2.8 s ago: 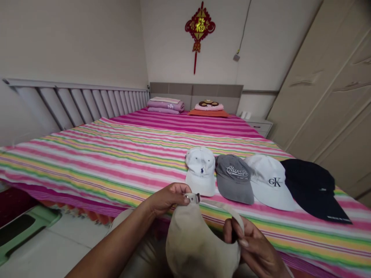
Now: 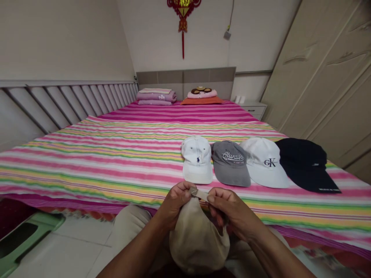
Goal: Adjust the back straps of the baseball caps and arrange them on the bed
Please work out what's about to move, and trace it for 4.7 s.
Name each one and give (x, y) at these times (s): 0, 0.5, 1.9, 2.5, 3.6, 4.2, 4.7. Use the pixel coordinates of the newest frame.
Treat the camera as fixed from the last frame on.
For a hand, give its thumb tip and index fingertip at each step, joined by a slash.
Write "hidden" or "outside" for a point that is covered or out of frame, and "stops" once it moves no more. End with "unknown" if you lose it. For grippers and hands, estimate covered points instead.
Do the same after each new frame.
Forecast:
beige baseball cap: (197, 238) (198, 241) (198, 243) (198, 244) (196, 246) (195, 248) (196, 245)
left hand: (192, 193)/(194, 189) (195, 200)/(196, 192) (198, 207)/(197, 195) (198, 207)/(196, 196) (203, 215)/(200, 202) (203, 221)/(199, 206) (195, 202)/(202, 205)
right hand: (206, 195)/(212, 206) (205, 197)/(212, 206) (202, 197)/(207, 206) (205, 200)/(208, 205) (204, 203)/(206, 205) (203, 209)/(207, 214) (208, 202)/(211, 207)

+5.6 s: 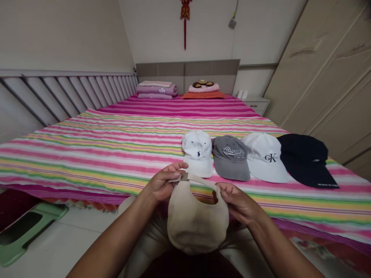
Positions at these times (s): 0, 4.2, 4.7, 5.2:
beige baseball cap: (196, 220) hidden (214, 192) (185, 178)

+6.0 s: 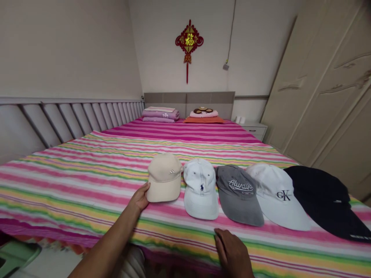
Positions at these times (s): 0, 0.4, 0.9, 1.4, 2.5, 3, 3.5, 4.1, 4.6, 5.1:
beige baseball cap: (165, 177) (166, 186) stops
left hand: (152, 185)/(154, 177) (152, 191)/(154, 182) (155, 193)/(153, 186) (161, 217)/(153, 191) (157, 226)/(151, 206) (165, 251)/(167, 230) (184, 264)/(188, 252) (163, 222)/(156, 200) (165, 218)/(160, 197) (155, 213)/(152, 212)
right hand: (218, 237)/(215, 231) (218, 237)/(216, 232) (218, 237)/(215, 232) (218, 238)/(215, 233) (218, 237)/(214, 232) (216, 246)/(211, 242) (217, 258)/(212, 260) (256, 236)/(281, 218) (254, 229)/(293, 218) (201, 261)/(198, 242)

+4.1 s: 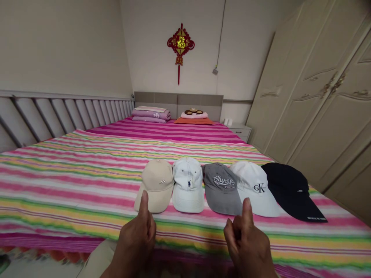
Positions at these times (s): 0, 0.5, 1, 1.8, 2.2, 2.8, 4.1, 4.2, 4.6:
beige baseball cap: (156, 184) (156, 184) (156, 184) (179, 233) (186, 255) outside (161, 277) (157, 275) (156, 251)
left hand: (150, 216)/(143, 194) (152, 212)/(148, 192) (143, 211)/(140, 210) (150, 262)/(156, 248) (160, 236)/(167, 227) (180, 238)/(181, 238) (156, 214)/(153, 220) (153, 213)/(152, 218) (135, 252)/(142, 248)
right hand: (231, 221)/(249, 203) (229, 215)/(255, 200) (186, 252)/(184, 235) (207, 216)/(202, 211) (214, 234)/(204, 226) (196, 243)/(202, 251) (185, 260)/(190, 248) (181, 262)/(189, 244) (170, 216)/(178, 207)

